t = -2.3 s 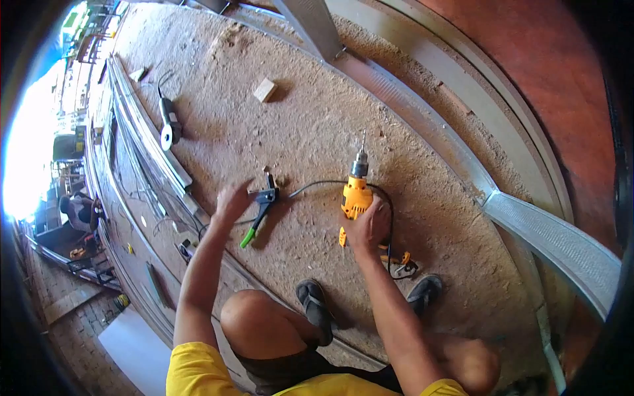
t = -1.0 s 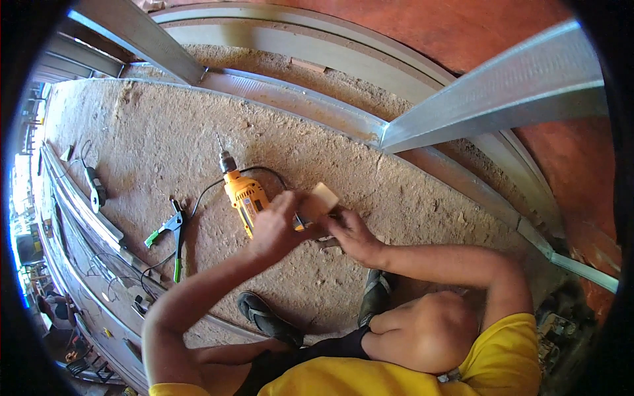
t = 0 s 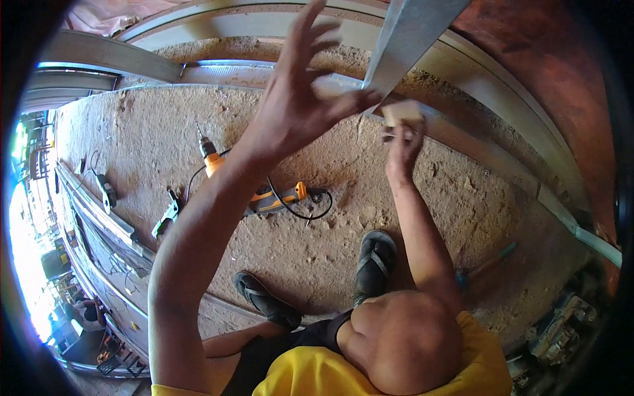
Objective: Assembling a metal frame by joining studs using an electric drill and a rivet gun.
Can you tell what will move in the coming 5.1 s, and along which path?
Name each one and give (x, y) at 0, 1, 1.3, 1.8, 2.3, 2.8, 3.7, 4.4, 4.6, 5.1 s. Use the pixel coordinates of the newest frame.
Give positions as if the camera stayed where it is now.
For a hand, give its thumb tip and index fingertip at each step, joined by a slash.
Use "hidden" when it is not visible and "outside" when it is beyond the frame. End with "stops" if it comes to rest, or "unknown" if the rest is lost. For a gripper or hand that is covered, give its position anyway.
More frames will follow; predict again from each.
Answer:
small wooden block: (402, 113) (379, 101) (378, 96) (393, 93) (381, 92) (382, 85) (371, 92) stops
left hand: (370, 76)/(337, 24) (418, 61)/(401, 40) (417, 59)/(397, 38) (418, 59)/(395, 33) (417, 60)/(395, 32) (419, 58)/(397, 36) (414, 57)/(394, 29) stops
right hand: (400, 119)/(411, 111) (380, 108)/(384, 107) (384, 104)/(389, 104) (395, 105)/(403, 96) (395, 97)/(394, 87) (394, 96)/(401, 73) (379, 99)/(377, 92) (378, 98)/(375, 93) (377, 98)/(376, 93) (377, 101)/(383, 97)

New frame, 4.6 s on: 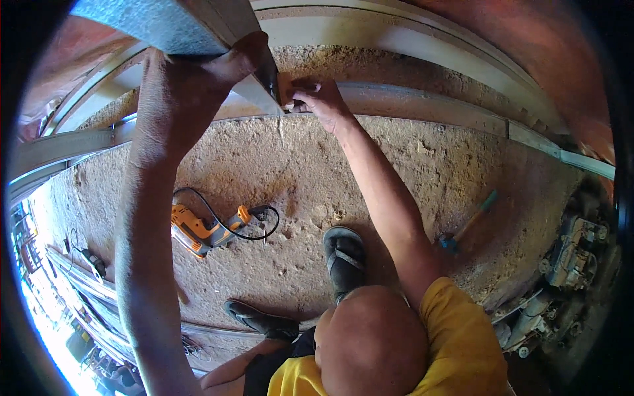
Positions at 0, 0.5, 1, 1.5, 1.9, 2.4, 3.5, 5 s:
small wooden block: (285, 90) (287, 90) (283, 75) (274, 79) (290, 61) (271, 76) (285, 90) (291, 93)
left hand: (260, 54)/(242, 31) (262, 53)/(241, 34) (261, 49)/(240, 32) (258, 56)/(239, 32) (257, 50)/(237, 32) (259, 54)/(236, 34) (254, 54)/(234, 32) (257, 50)/(227, 26)
right hand: (291, 94)/(290, 88) (293, 96)/(298, 89) (293, 84)/(292, 68) (287, 90)/(289, 76) (292, 87)/(301, 62) (280, 94)/(280, 71) (291, 94)/(289, 89) (292, 91)/(290, 81)

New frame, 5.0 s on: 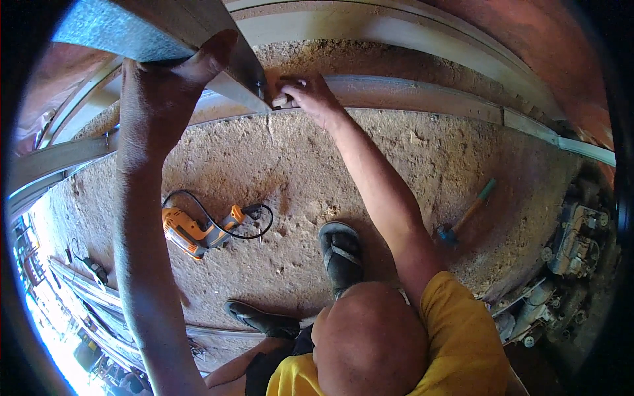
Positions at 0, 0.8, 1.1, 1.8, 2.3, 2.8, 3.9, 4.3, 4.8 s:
yellow electric drill: (183, 231) (183, 231) (183, 231) (183, 231) (181, 233) (163, 251) (264, 228) (271, 221) (270, 219)
small wooden block: (277, 91) (262, 89) (264, 92) (284, 93) hidden hidden hidden hidden hidden
left hand: (231, 50)/(203, 30) (231, 50)/(206, 26) (231, 50)/(206, 23) (207, 210)/(187, 196) (210, 233)/(216, 230) (189, 254)/(190, 239) (266, 254)/(261, 230) (270, 247)/(272, 225) (274, 248)/(272, 226)
right hand: (278, 88)/(276, 79) (264, 96)/(262, 97) (266, 96)/(270, 92) (293, 94)/(297, 87) (307, 129)/(306, 118) (289, 157)/(286, 150) (261, 196)/(266, 183) (270, 191)/(275, 181) (267, 193)/(271, 183)

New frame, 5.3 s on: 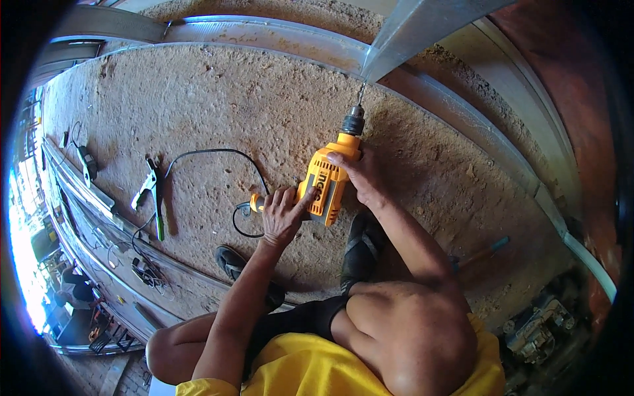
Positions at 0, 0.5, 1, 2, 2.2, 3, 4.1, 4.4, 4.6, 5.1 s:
yellow electric drill: (328, 182) (326, 181) (334, 177) (340, 182) (341, 183) (340, 183) (343, 184) (344, 182) (344, 182) (342, 177)
left hand: (298, 207)/(313, 187) (297, 207)/(312, 187) (307, 210)/(316, 185) (314, 217)/(324, 193) (313, 217)/(324, 194) (311, 216)/(324, 193) (311, 216)/(323, 192) (311, 215)/(322, 191) (311, 214)/(322, 190) (311, 205)/(326, 182)
right hand: (331, 154)/(334, 145) (330, 160)/(338, 147) (319, 195)/(328, 182) (325, 201)/(338, 180) (325, 200)/(339, 180) (324, 200)/(339, 178) (325, 198)/(338, 177) (326, 196)/(338, 177) (326, 197)/(339, 178) (327, 192)/(339, 172)

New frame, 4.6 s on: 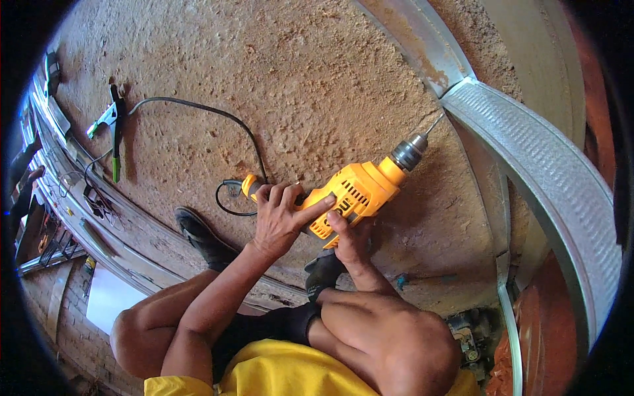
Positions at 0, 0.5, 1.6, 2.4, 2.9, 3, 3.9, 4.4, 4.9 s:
yellow electric drill: (354, 196) (354, 191) (316, 199) (271, 138) (257, 174) stops
left hand: (303, 213)/(328, 199) (308, 208)/(336, 194) (279, 229)/(287, 195) (288, 145)/(234, 107) (510, 206)/(585, 156) (522, 221)/(603, 180) (505, 182)/(574, 143) (141, 118)/(128, 95) (132, 143)/(128, 133)
right hand: (331, 213)/(349, 187) (334, 210)/(352, 181) (296, 217)/(303, 196) (529, 170)/(529, 151) (540, 138)/(543, 118) (535, 134)/(536, 113) (445, 100)/(466, 85) (455, 120)/(477, 105) (425, 223)/(452, 196)

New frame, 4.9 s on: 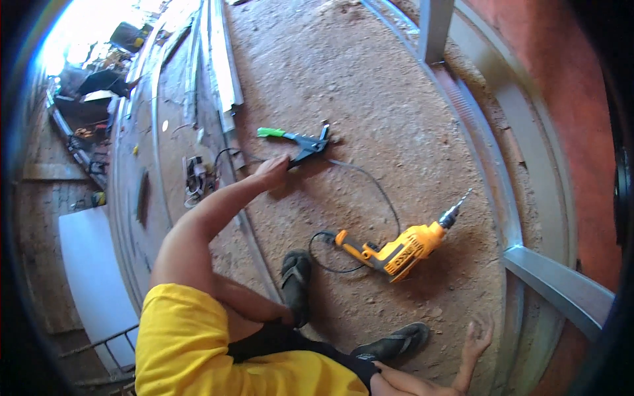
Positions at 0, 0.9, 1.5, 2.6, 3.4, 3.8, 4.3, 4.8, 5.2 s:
rivet gun with green handles: (301, 147) (299, 147) (294, 136) stops
left hand: (285, 171)/(288, 162) (286, 160)/(288, 149) (312, 154)/(305, 126) (309, 137)/(301, 117) (308, 130)/(301, 113) (309, 135)/(304, 118) (308, 132)/(300, 113) (332, 172)/(329, 128) (330, 169)/(330, 129)
right hand: (471, 324)/(489, 310) (496, 318)/(498, 291) outside/(517, 298) (308, 14)/(312, 15) (328, 26)/(330, 26) (313, 15)/(315, 17) (317, 41)/(315, 37) unknown

